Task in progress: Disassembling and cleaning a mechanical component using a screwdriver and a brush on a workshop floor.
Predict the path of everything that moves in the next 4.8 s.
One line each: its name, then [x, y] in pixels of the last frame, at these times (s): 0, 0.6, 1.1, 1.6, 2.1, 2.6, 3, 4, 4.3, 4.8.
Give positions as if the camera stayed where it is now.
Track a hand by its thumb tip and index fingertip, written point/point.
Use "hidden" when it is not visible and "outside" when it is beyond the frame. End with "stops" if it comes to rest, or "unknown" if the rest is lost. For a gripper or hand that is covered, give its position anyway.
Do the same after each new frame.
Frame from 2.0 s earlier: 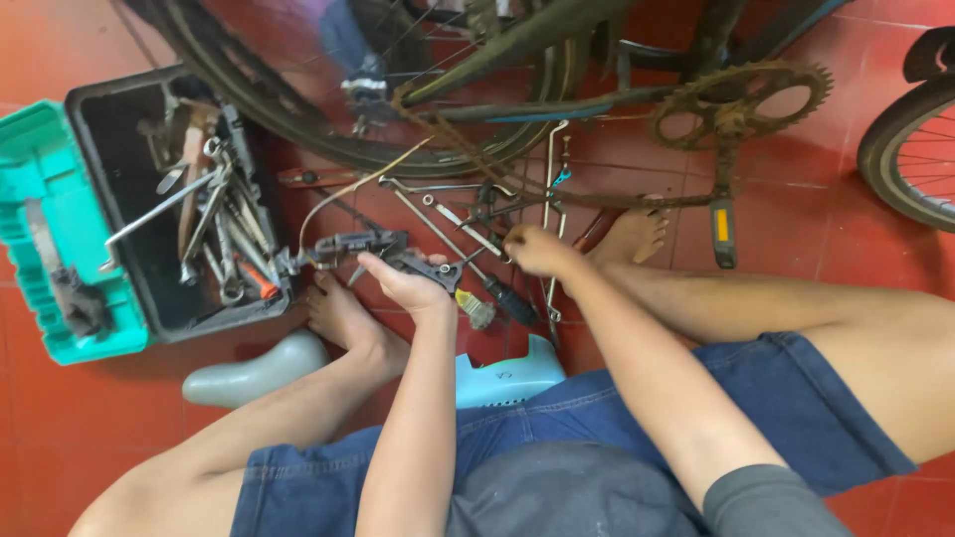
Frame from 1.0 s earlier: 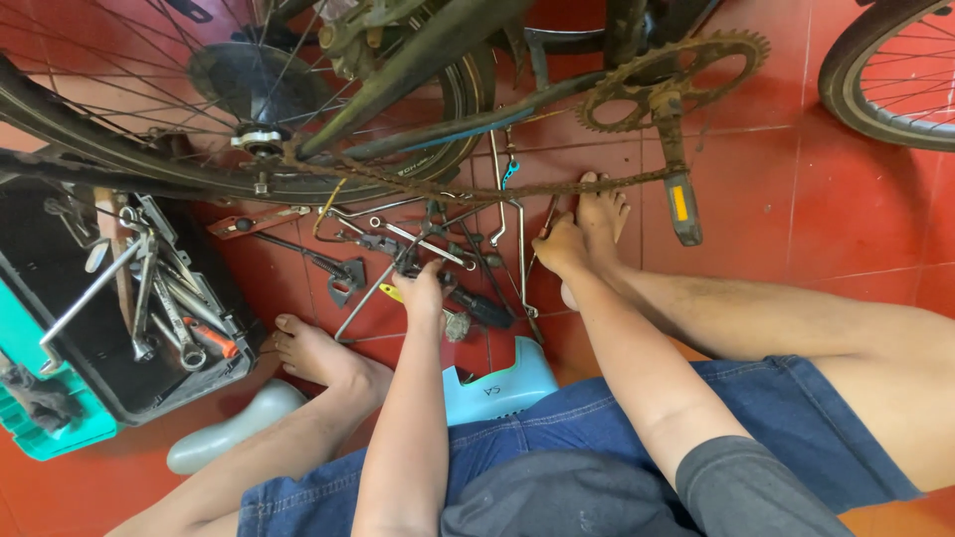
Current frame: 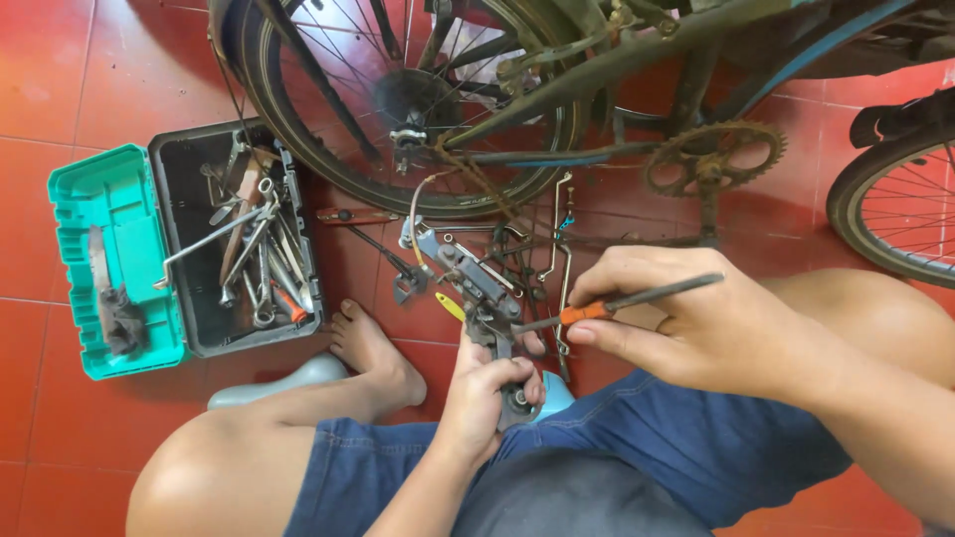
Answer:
bicycle rear derailleur with cable: [489, 310] [490, 315] [484, 312] [484, 314] [480, 315] [480, 312] [489, 313] [469, 323] [490, 319] [476, 325]
thin screwdriver with orange grip: [591, 312] [573, 313] [571, 307] [566, 310] [563, 311] [600, 288] [578, 320] [570, 330] [608, 298] [551, 323]
left hand: [527, 367]/[508, 317] [533, 369]/[513, 326] [526, 365]/[507, 321] [521, 364]/[505, 327] [516, 366]/[501, 325] [521, 360]/[504, 331] [515, 365]/[500, 326] [507, 344]/[490, 332] [529, 360]/[508, 323] [449, 332]/[522, 348]
right hand: [574, 335]/[575, 310] [558, 323]/[560, 306] [559, 319]/[565, 303] [552, 320]/[555, 308] [547, 326]/[548, 307] [594, 278]/[602, 287] [577, 338]/[567, 321] [565, 342]/[553, 329] [608, 291]/[606, 286] [675, 333]/[573, 378]

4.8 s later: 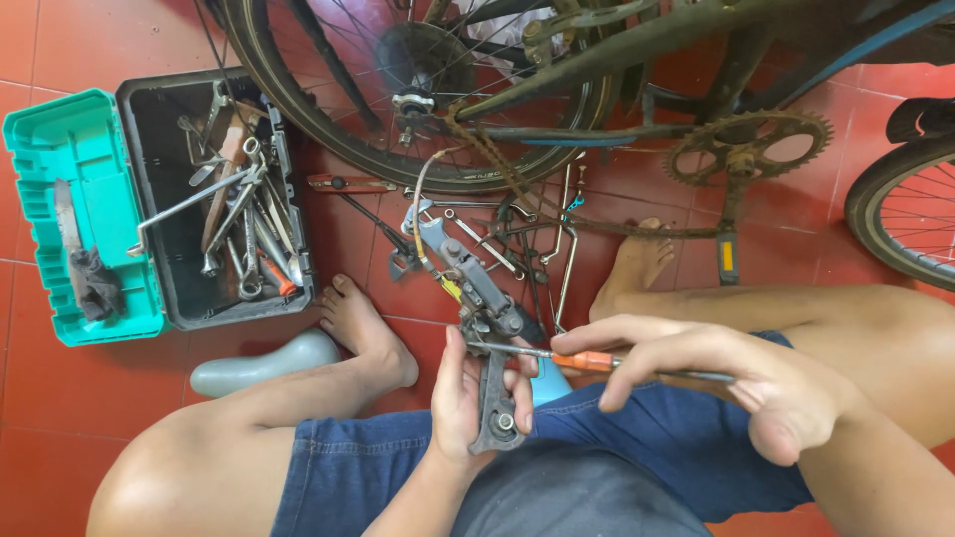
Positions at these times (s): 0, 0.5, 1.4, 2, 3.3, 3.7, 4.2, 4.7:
thin screwdriver with orange grip: [591, 361] [577, 359] [580, 337] [572, 337] [575, 335] [576, 344] [557, 340] [550, 350]
left hand: [453, 328]/[532, 350] [454, 328]/[511, 355] [455, 334]/[483, 308] [454, 333]/[493, 330] [455, 334]/[481, 296] [465, 341]/[487, 305] [449, 333]/[477, 300] [445, 331]/[486, 349]
right hand: [773, 419]/[604, 414] [581, 369]/[578, 349] [581, 347]/[576, 342] [577, 351]/[566, 323] [575, 348]/[566, 324] [576, 347]/[557, 356] [562, 357]/[542, 331] [560, 374]/[537, 335]

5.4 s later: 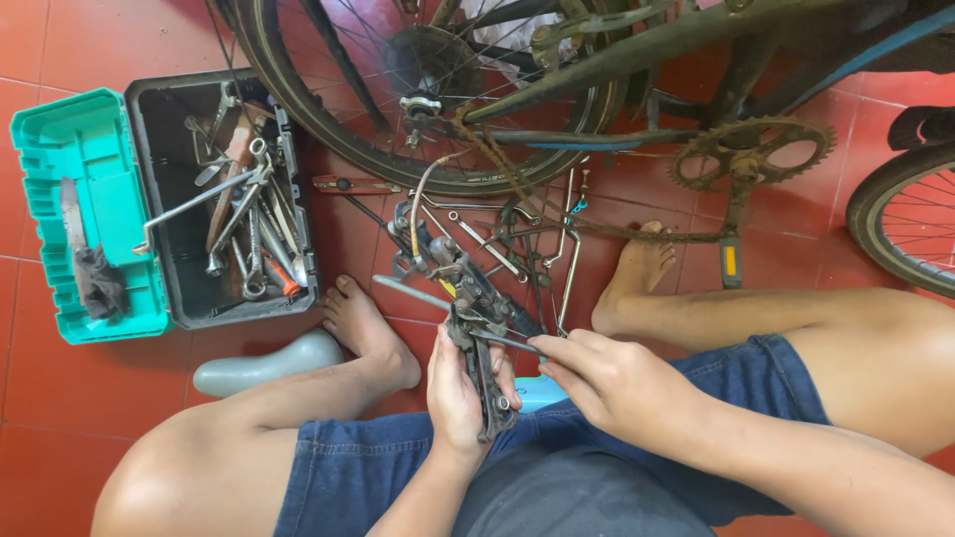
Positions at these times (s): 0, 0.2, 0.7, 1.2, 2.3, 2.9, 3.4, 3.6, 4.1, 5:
bicycle rear derailleur with cable: [470, 321] [469, 320] [485, 317] [497, 317] [473, 320] [481, 319] [481, 319] [484, 321] stops
thin screwdriver with orange grip: [552, 355] [572, 347] [572, 339] [576, 342] [571, 352] [572, 345] [569, 346] [568, 343] [567, 345] [586, 346]
left hand: [446, 329]/[495, 345] [444, 324]/[493, 351] [458, 326]/[485, 295] [468, 327]/[496, 294] [446, 324]/[497, 343] [455, 320]/[501, 340] [457, 320]/[504, 363] [457, 322]/[500, 338] [457, 322]/[499, 337] [466, 322]/[508, 299]
right hand: [548, 372]/[536, 343] [565, 363]/[561, 343] [574, 353]/[559, 328] [569, 341]/[578, 372] [568, 360]/[547, 346] [568, 348]/[542, 337] [569, 354]/[545, 335] [567, 353]/[542, 332] [566, 352]/[543, 331] [583, 352]/[569, 346]

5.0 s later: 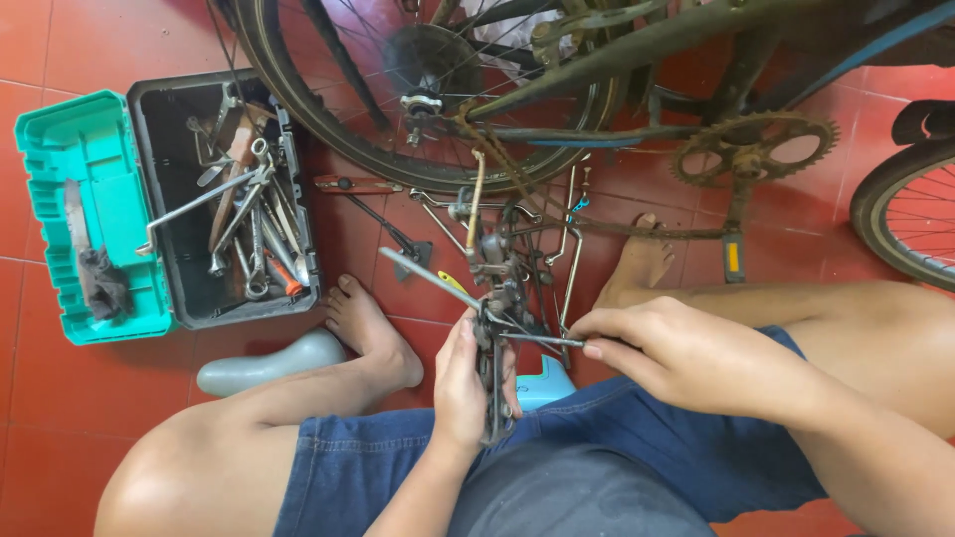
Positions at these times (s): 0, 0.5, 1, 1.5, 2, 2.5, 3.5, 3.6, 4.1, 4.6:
thin screwdriver with orange grip: [588, 345] [591, 341] [592, 342] [593, 342] [593, 344] [594, 344] [574, 334] [572, 336] [560, 334] [619, 290]
left hand: [468, 321]/[510, 298] [472, 319]/[514, 294] [475, 324]/[499, 292] [479, 324]/[505, 292] [470, 321]/[515, 302] [475, 323]/[513, 295] [463, 318]/[509, 324] [463, 319]/[508, 326] [458, 319]/[499, 324] [461, 329]/[486, 305]
right hand: [585, 350]/[571, 344] [591, 346]/[570, 341] [590, 348]/[563, 340] [588, 352]/[565, 338] [595, 353]/[568, 337] [592, 352]/[564, 341] [586, 355]/[556, 320] [586, 357]/[555, 322] [605, 345]/[551, 324] [631, 309]/[616, 283]

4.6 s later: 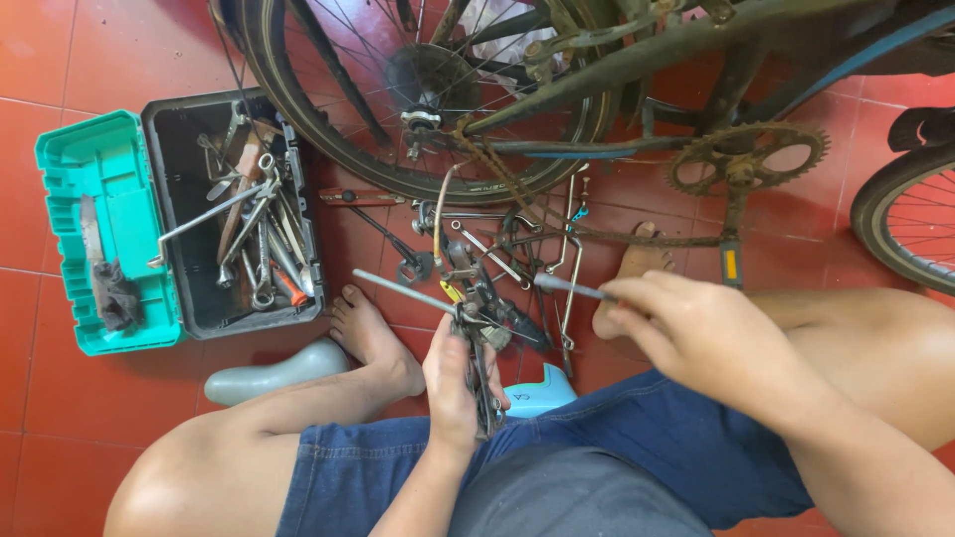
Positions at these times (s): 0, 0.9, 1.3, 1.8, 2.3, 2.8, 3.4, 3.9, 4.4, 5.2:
bicycle rear derailleur with cable: [472, 321] [495, 322] [497, 304] [507, 295] [509, 293] [487, 308] [496, 322] [493, 309] [505, 294] [501, 292]
thin screwdriver with orange grip: [612, 298] [590, 318] [594, 314] [593, 319] [590, 320] [586, 323] [589, 338] [597, 319] [598, 323] [587, 317]
left hand: [457, 338]/[482, 314] [519, 365]/[501, 310] [491, 357]/[470, 307] [476, 340]/[469, 311] [477, 337]/[470, 309] [495, 359]/[481, 301] [512, 391]/[522, 350] [501, 363]/[484, 308] [472, 354]/[462, 317] [484, 339]/[467, 293]
right hand: [623, 317]/[609, 291] [588, 326]/[576, 322] [594, 317]/[590, 339] [593, 320]/[583, 342] [593, 321]/[586, 344] [589, 326]/[577, 337] [589, 344]/[576, 344] [604, 324]/[587, 330] [601, 321]/[588, 334] [586, 318]/[585, 325]

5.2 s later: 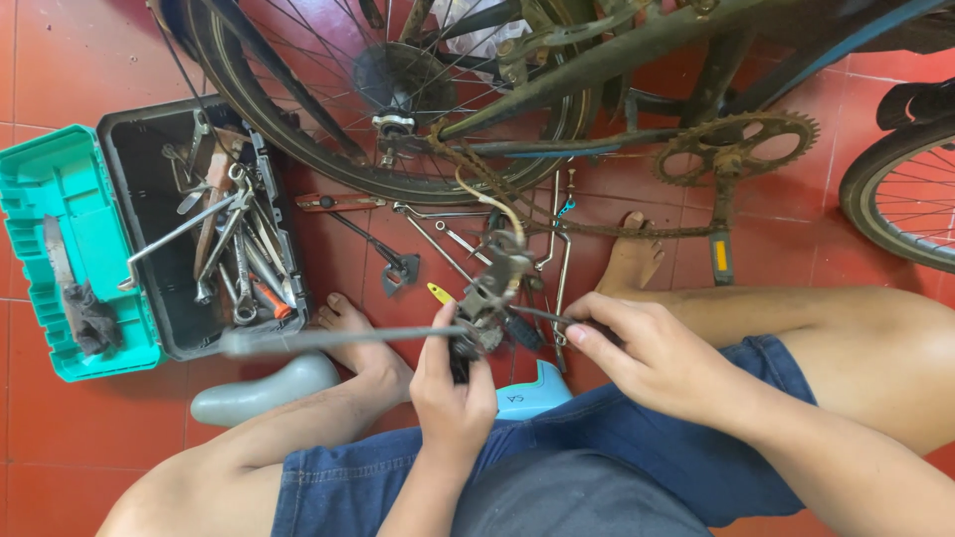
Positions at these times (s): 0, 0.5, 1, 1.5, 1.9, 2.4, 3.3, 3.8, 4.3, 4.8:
bicycle rear derailleur with cable: [485, 303] [397, 279] [392, 291] [411, 294] [404, 287] [494, 328] [520, 357] [509, 363] [505, 371] [508, 380]
thin screwdriver with orange grip: [575, 322] [538, 268] [511, 288] [516, 311] hidden hidden hidden hidden hidden hidden
yellow-handled brush: [443, 297] [443, 297] [443, 297] [454, 306] [481, 282] outside hidden hidden [659, 531] [662, 451]
left hand: [469, 351]/[449, 306] [443, 291]/[424, 286] [437, 302]/[418, 302] [451, 300]/[435, 300] [437, 310]/[402, 301] [510, 385]/[484, 342] [476, 281]/[552, 286] [446, 336]/[540, 335] [416, 346]/[523, 356] [421, 339]/[538, 317]
right hand: [572, 329]/[572, 335] [544, 285]/[550, 276] [512, 300]/[517, 282] [477, 342]/[466, 305] [506, 290]/[508, 292] [508, 344]/[488, 308] [544, 366]/[526, 344] [526, 417]/[555, 387] [518, 449]/[538, 412] [540, 441]/[554, 398]

